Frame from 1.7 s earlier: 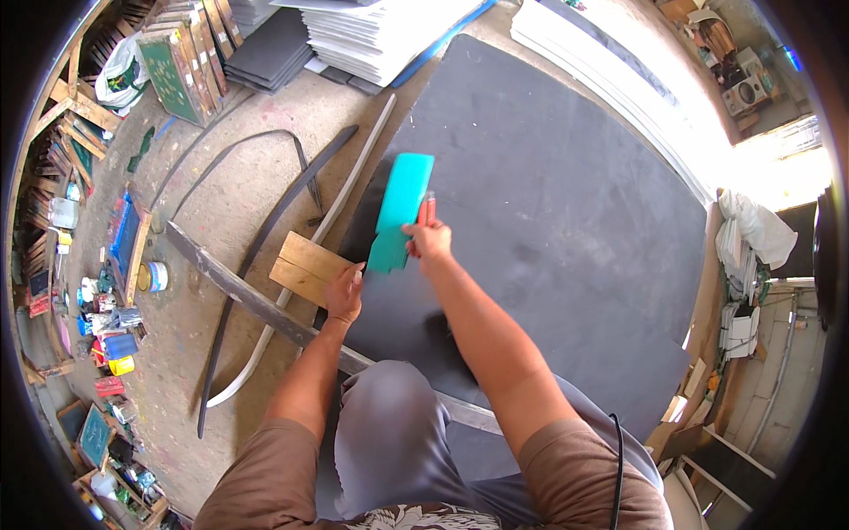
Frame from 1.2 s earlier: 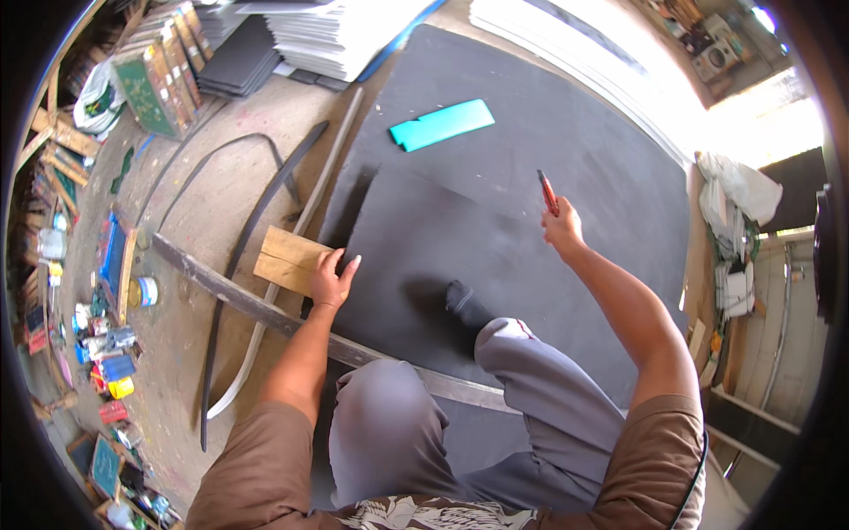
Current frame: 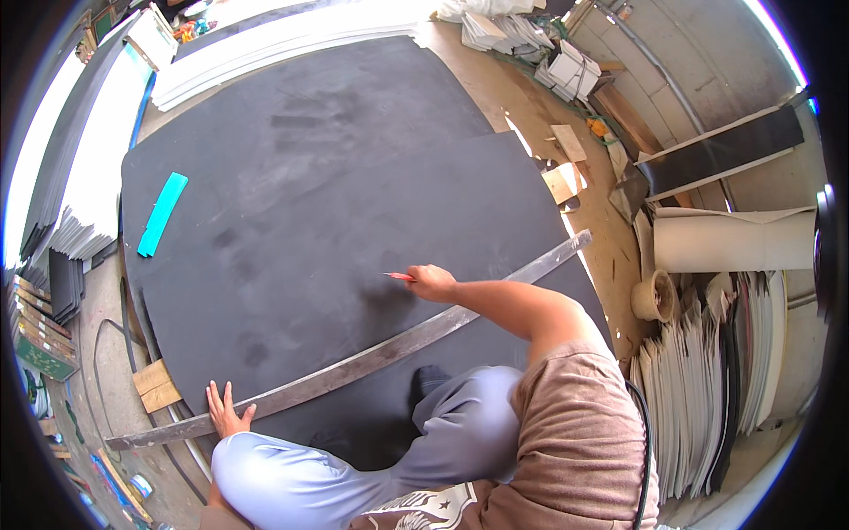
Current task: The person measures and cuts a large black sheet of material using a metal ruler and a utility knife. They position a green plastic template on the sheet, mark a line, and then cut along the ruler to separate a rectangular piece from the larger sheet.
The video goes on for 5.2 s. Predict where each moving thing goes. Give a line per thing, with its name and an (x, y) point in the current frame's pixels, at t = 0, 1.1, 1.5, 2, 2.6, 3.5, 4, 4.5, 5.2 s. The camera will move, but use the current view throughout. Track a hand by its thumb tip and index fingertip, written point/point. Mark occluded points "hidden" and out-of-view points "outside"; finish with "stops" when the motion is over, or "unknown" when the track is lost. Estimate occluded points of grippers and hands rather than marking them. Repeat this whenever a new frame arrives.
red utility knife: (399, 277) (333, 166) (331, 169) (335, 215) (451, 313) (476, 324) (476, 312) (477, 309) (352, 179)
large black sheet: (371, 311) (350, 298) (369, 292) (475, 272) (391, 312) (404, 331) (395, 334) (394, 338) (394, 317)
long wooden plank: (157, 386) (157, 386) (207, 362) (293, 322) (386, 277) (386, 287) (368, 294) (371, 295) (157, 393)
left hand: (247, 404)/(227, 384) (261, 245)/(247, 233) (284, 197)/(274, 196) (317, 255)/(328, 245) (372, 278)/(367, 258) (372, 302)/(379, 262) (370, 299)/(339, 279) (371, 301)/(339, 284) (312, 192)/(294, 200)
right hand: (408, 283)/(412, 281) (336, 173)/(345, 171) (333, 181)/(348, 182) (335, 229)/(347, 207) (418, 305)/(421, 299) (437, 316)/(441, 311) (439, 305)/(441, 302) (443, 300)/(445, 300) (350, 185)/(352, 168)

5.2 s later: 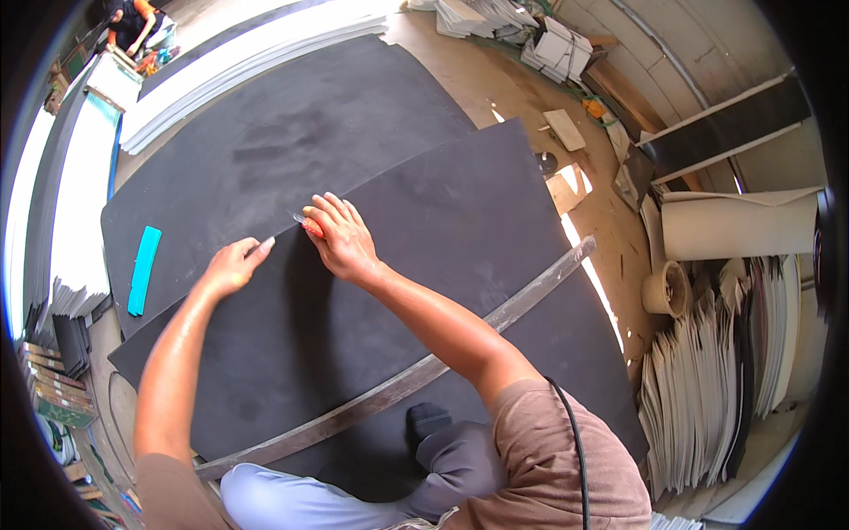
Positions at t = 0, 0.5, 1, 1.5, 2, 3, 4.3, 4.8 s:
red utility knife: (310, 225) (371, 254) (391, 238) (384, 288) (438, 359) (450, 312) (454, 280) (443, 284)
large black sheet: (391, 338) (365, 337) (370, 327) (362, 334) (381, 360) stops
long metal ruler: (411, 379) (411, 379) (411, 379) (411, 379) (392, 377) (355, 369) (323, 364) (372, 336)
left hand: (272, 244)/(260, 250) (314, 324)/(283, 290) unknown
right hand: (310, 233)/(309, 212) (379, 259)/(380, 239) (395, 244)/(393, 223) (406, 286)/(388, 270) (446, 359)/(438, 341) (453, 306)/(438, 286) (457, 284)/(446, 261) (448, 293)/(439, 265)

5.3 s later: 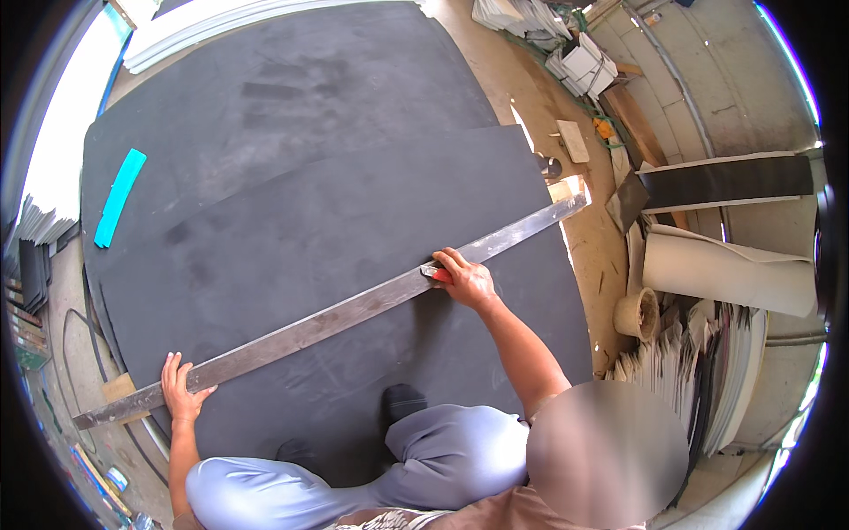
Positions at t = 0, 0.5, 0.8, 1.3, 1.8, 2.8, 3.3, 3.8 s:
red utility knife: (436, 274) (437, 276) (437, 274) (437, 277) (437, 271) (455, 258) stops
long metal ruler: (352, 311) (352, 314) (351, 314) (350, 317) (345, 317) (264, 345) stops
left hand: (211, 392)/(188, 368) (214, 395)/(190, 371) (215, 397)/(191, 373) (215, 398)/(191, 375) (217, 396)/(195, 371) (221, 380)/(199, 352) stops
right hand: (437, 285)/(438, 254) (440, 286)/(437, 258) (439, 285)/(437, 256) (439, 286)/(438, 258) (442, 279)/(441, 253) (459, 267)/(453, 242) stops

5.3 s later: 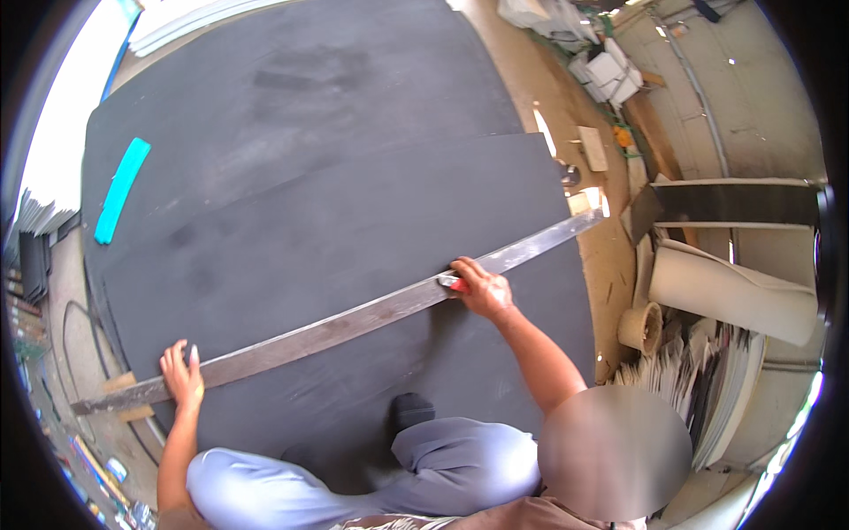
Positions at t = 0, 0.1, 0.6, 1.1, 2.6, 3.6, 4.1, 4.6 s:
red utility knife: (454, 284) (456, 284) (397, 293) (357, 334) (406, 306) (174, 360) (167, 377) (166, 381)
long metal ruler: (358, 319) (352, 325) (351, 325) (342, 340) (231, 376) (196, 382) (185, 388) (182, 389)
left hand: (196, 353)/(185, 346) (190, 339)/(180, 339) (189, 340)/(180, 342) (201, 348)/(190, 349) (143, 400)/(157, 420) (142, 396)/(160, 414) stops
right hand: (456, 293)/(458, 264) (457, 296)/(459, 265) (401, 305)/(409, 288) (364, 345)/(371, 326) (413, 322)/(415, 297) (184, 363)/(170, 349) (183, 378)/(164, 370) (179, 384)/(166, 372)

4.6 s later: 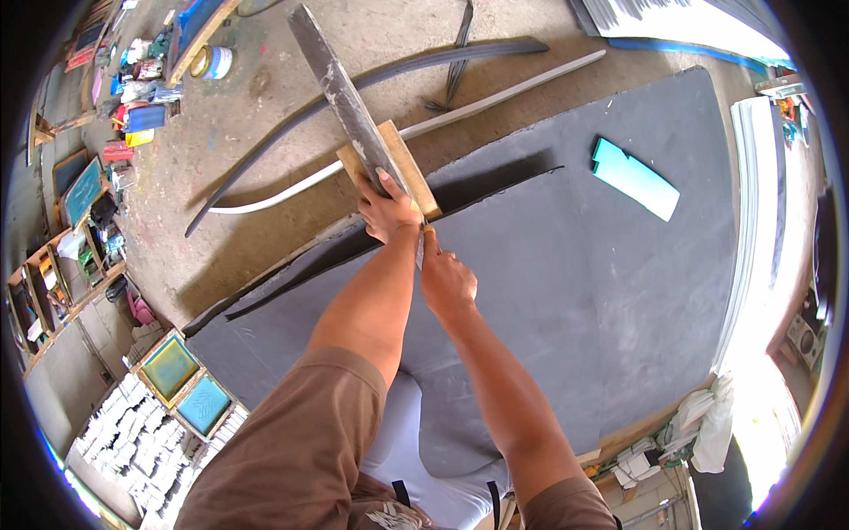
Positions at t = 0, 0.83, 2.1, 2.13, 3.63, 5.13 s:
red utility knife: (426, 233) (440, 261) (475, 334) (477, 335) (487, 354) (497, 386)
long metal ruler: (419, 249) (424, 257) (449, 312) (451, 313) (469, 339) (476, 369)
left hand: (382, 171)/(357, 178) (378, 167)/(354, 174) (399, 190)/(372, 168) (408, 200)/(381, 176) (451, 257)/(416, 240) (484, 319)/(464, 297)
right hand: (436, 270)/(435, 229) (451, 299)/(450, 259) (479, 361)/(480, 328) (478, 360)/(480, 328) (488, 377)/(488, 348) (492, 404)/(497, 383)

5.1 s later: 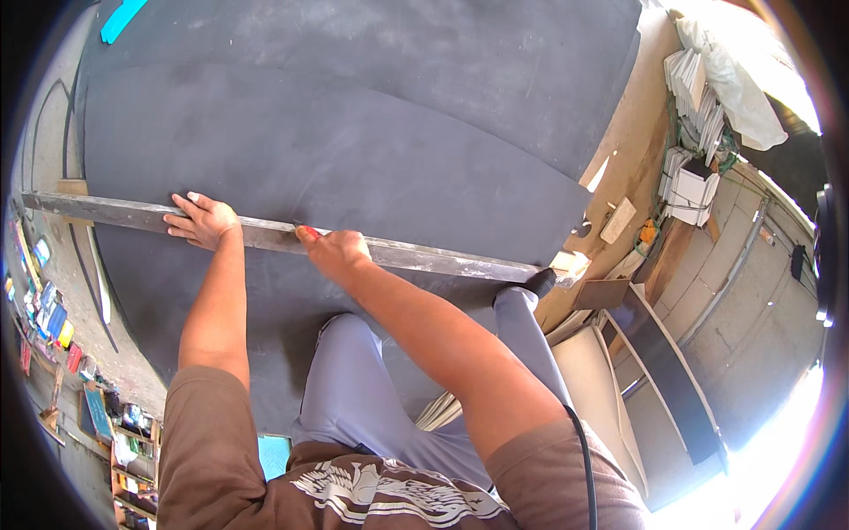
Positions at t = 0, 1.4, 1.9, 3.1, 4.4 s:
red utility knife: (306, 232) (431, 257) (485, 266) (593, 283) (434, 189)
long metal ruler: (281, 236) (321, 249) (352, 257) (364, 260) (265, 234)
left hand: (193, 193)/(174, 196) (179, 196)/(165, 199) (167, 193)/(155, 195) (151, 184)/(141, 192) (230, 183)/(208, 180)
right hand: (325, 255)/(307, 228) (450, 276)/(426, 250) (501, 285)/(481, 260) (601, 299)/(592, 277) (429, 206)/(442, 198)

